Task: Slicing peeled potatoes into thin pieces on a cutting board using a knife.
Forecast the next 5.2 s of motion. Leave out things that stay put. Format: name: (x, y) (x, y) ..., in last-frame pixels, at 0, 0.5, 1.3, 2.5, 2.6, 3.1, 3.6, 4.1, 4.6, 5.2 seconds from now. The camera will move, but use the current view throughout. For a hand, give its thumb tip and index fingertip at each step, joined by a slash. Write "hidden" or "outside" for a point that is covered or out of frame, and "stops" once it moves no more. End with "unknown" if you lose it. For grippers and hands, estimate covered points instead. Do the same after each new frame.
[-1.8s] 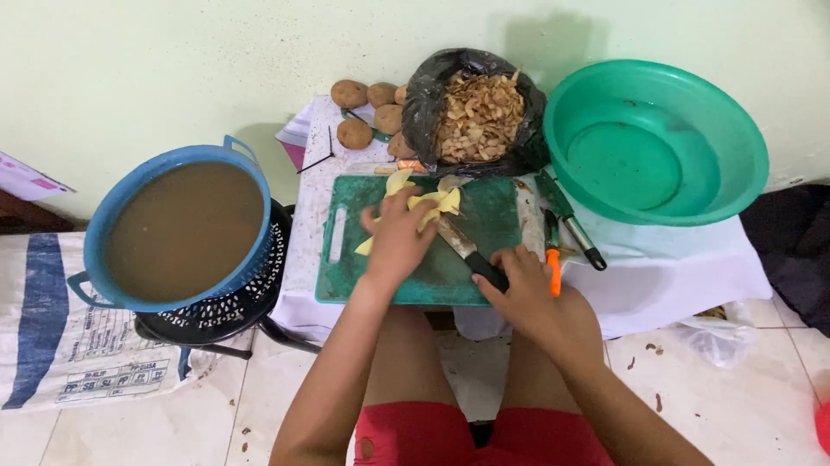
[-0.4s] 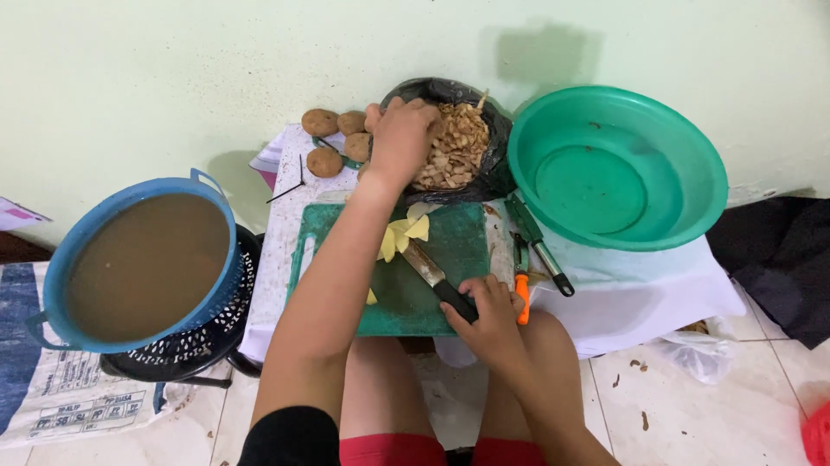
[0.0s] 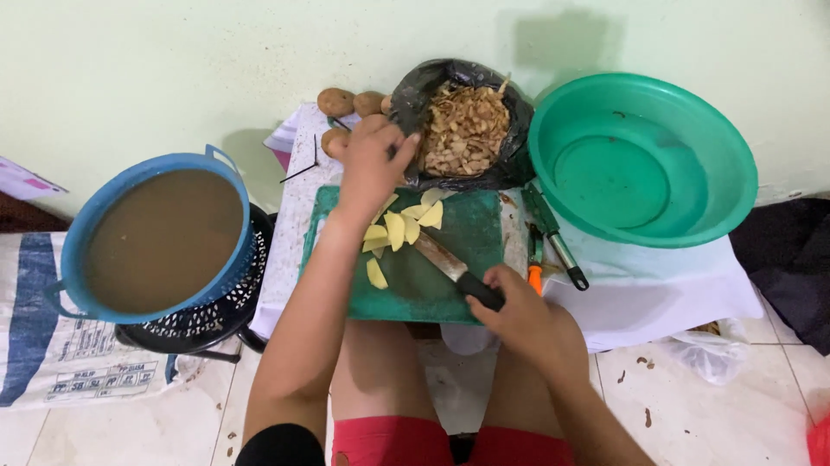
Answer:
black-handled kitchen knife: (460, 273) (511, 263) (518, 261) (415, 283) (423, 282) (437, 264) (406, 247) (425, 187) (458, 205) (469, 232)
pile of peeled potato slices: (402, 227) (401, 235) (391, 239) (411, 238) (414, 237) (433, 224) (430, 220) (430, 223) (444, 227) (446, 224)
peeled potato slice: (349, 258) (349, 258) (349, 258) (335, 245) (354, 248) (357, 249) (351, 249) (356, 252) stops
left hand: (415, 139)/(401, 153) (396, 190)/(389, 189) (449, 209)/(441, 187) (330, 248)/(323, 246) (350, 249)/(343, 246) (353, 249)/(349, 249) (345, 249)/(342, 249) (350, 249)/(349, 253) stops
right hand: (468, 303)/(486, 285) (521, 280)/(536, 268) (523, 281)/(539, 272) (429, 303)/(431, 291) (439, 301)/(441, 291) (448, 290)/(452, 275) (413, 265)/(417, 248) (436, 190)/(423, 177) (474, 208)/(471, 204) (493, 243)/(476, 231)

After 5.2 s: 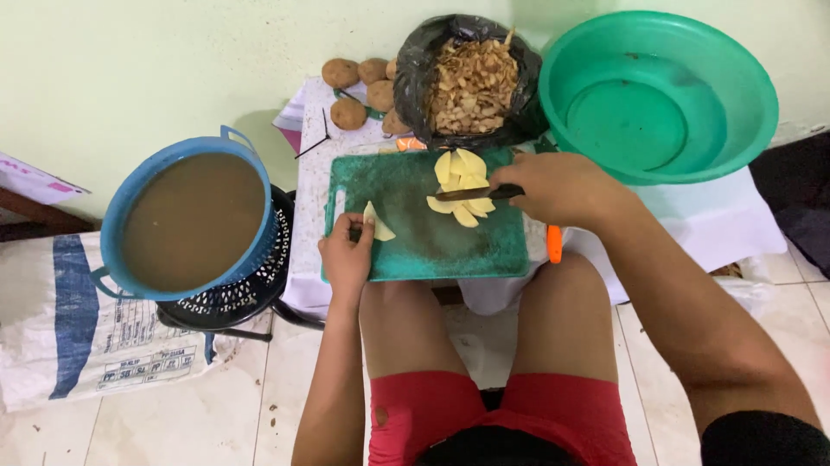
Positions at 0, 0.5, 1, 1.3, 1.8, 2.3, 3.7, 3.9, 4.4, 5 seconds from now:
black-handled kitchen knife: (488, 192) (479, 231) (466, 236) (454, 241) (444, 238) (434, 232) (439, 235) (436, 233) (444, 251) (437, 232)
peeled potato slice: (377, 223) (377, 223) (421, 215) (422, 217) (425, 225) (423, 223) stops
left hand: (370, 223)/(367, 226) (368, 222)/(364, 226) (410, 212)/(391, 205) (426, 238)/(420, 220) (422, 229)/(417, 216) stops
right hand: (514, 201)/(496, 189) (493, 252)/(489, 230) (484, 254)/(481, 235) (471, 262)/(462, 232) (464, 260)/(451, 229) (455, 270)/(441, 234) (456, 263)/(444, 233) (455, 264)/(442, 232) (468, 294)/(452, 256) (451, 262)/(442, 229)

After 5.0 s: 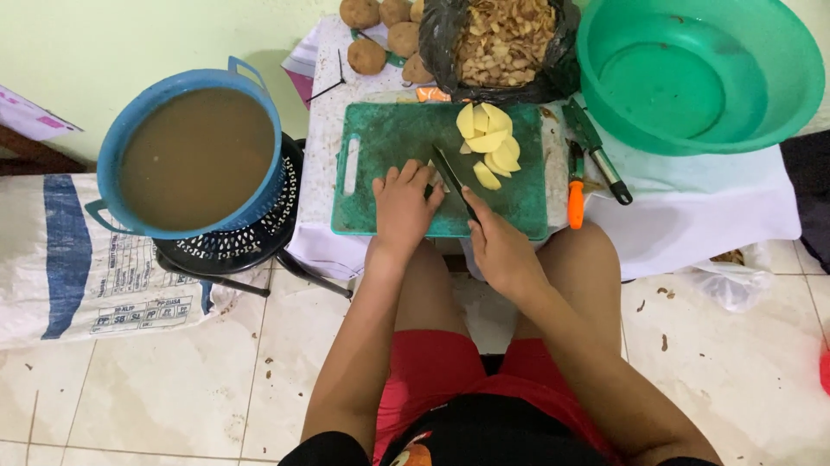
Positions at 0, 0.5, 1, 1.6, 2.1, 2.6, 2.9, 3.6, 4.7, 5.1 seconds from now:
right hand: (475, 224)/(467, 188) (468, 222)/(455, 186) (480, 231)/(467, 193) (469, 231)/(457, 195) (477, 227)/(467, 192) (473, 234)/(464, 200) (471, 226)/(459, 193) (480, 234)/(468, 201) (476, 243)/(465, 205) (480, 251)/(468, 211)

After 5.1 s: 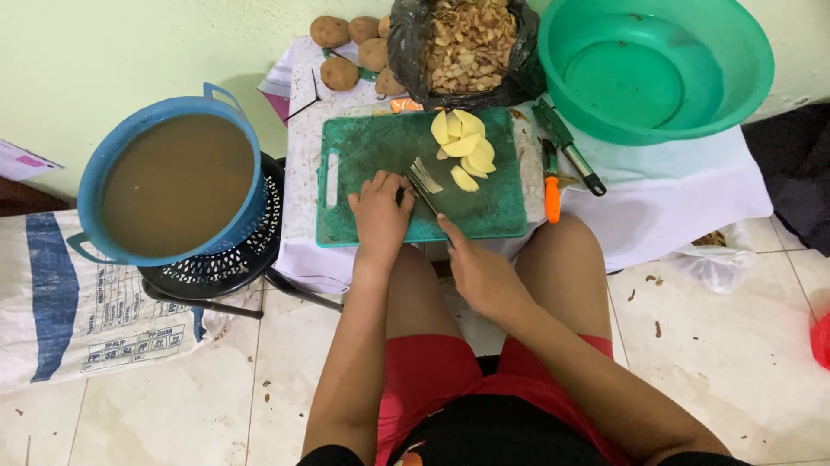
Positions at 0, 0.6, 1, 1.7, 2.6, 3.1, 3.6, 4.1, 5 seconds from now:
black-handled kitchen knife: (436, 214) (427, 201) (436, 207) (426, 202) (426, 201) (476, 203) (492, 206) (499, 179) (633, 83)
peeled potato slice: (423, 177) (425, 176) (425, 177) (425, 179) (426, 176) (423, 181) (427, 185) (426, 183) (571, 27)
left hand: (409, 188)/(408, 192) (410, 188)/(410, 189) (410, 189)/(410, 191) (411, 191)/(408, 193) (408, 193)/(407, 193) (409, 192)/(412, 190) (413, 196)/(413, 196) (413, 196)/(414, 196) (398, 202)/(390, 172)
right hand: (457, 254)/(444, 217) (451, 234)/(435, 205) (460, 239)/(447, 208) (446, 233)/(433, 203) (447, 236)/(433, 206) (489, 222)/(478, 199) (513, 208)/(500, 201) (517, 175)/(505, 169) (659, 88)/(650, 81)

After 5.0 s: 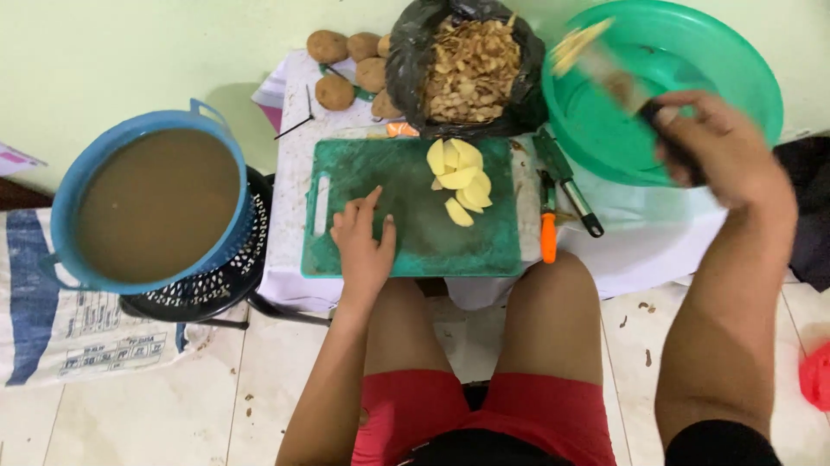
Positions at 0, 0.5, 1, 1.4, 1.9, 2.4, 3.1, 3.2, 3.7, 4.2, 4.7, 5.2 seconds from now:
black-handled kitchen knife: (642, 107) (674, 126) (510, 190) (510, 209) (477, 243) (438, 243) (424, 235) (422, 232) (434, 247) (424, 235) stops
peeled potato slice: (578, 45) (589, 122) stops
peeled potato slice: hidden hidden hidden (442, 187) (420, 221) (407, 219) stops
left hand: (389, 222)/(381, 190) (393, 226)/(380, 195) (382, 212)/(359, 185) (452, 198)/(454, 172) (410, 213)/(392, 190) (407, 234)/(402, 212) (410, 232)/(405, 218) stops
right hand: (670, 116)/(661, 107) (689, 141)/(690, 125) (520, 205)/(518, 190) (513, 226)/(513, 218) (488, 267)/(486, 244) (445, 264)/(441, 236) (444, 266)/(427, 225) (442, 264)/(425, 227) (459, 285)/(440, 251) (445, 268)/(429, 234) (448, 278)/(432, 241) (442, 269)/(429, 233)

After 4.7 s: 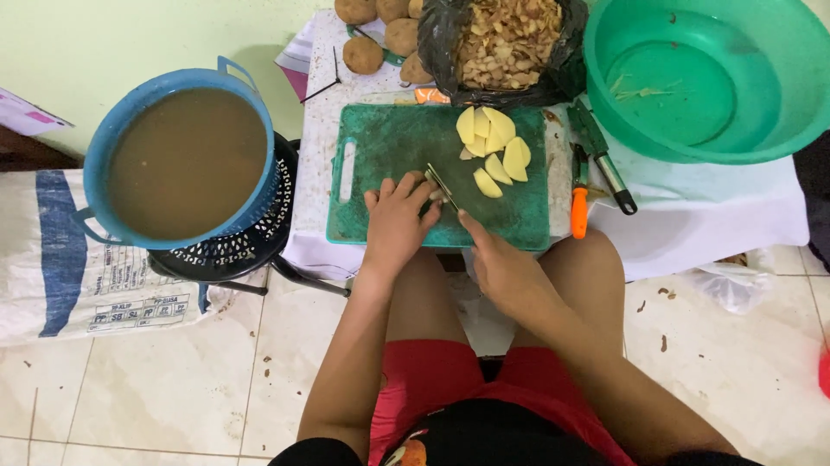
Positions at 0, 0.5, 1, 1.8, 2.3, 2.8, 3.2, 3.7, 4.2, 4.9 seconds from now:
black-handled kitchen knife: (456, 208) (457, 207) (447, 195) (450, 203) (463, 216) (451, 202) (448, 203) (451, 204) (442, 197) (451, 203)
right hand: (478, 250)/(464, 211) (474, 240)/(461, 202) (469, 231)/(454, 194) (468, 235)/(455, 202) (485, 254)/(470, 218) (470, 235)/(458, 203) (475, 243)/(458, 206) (471, 240)/(457, 207) (465, 232)/(450, 198) (471, 238)/(461, 206)

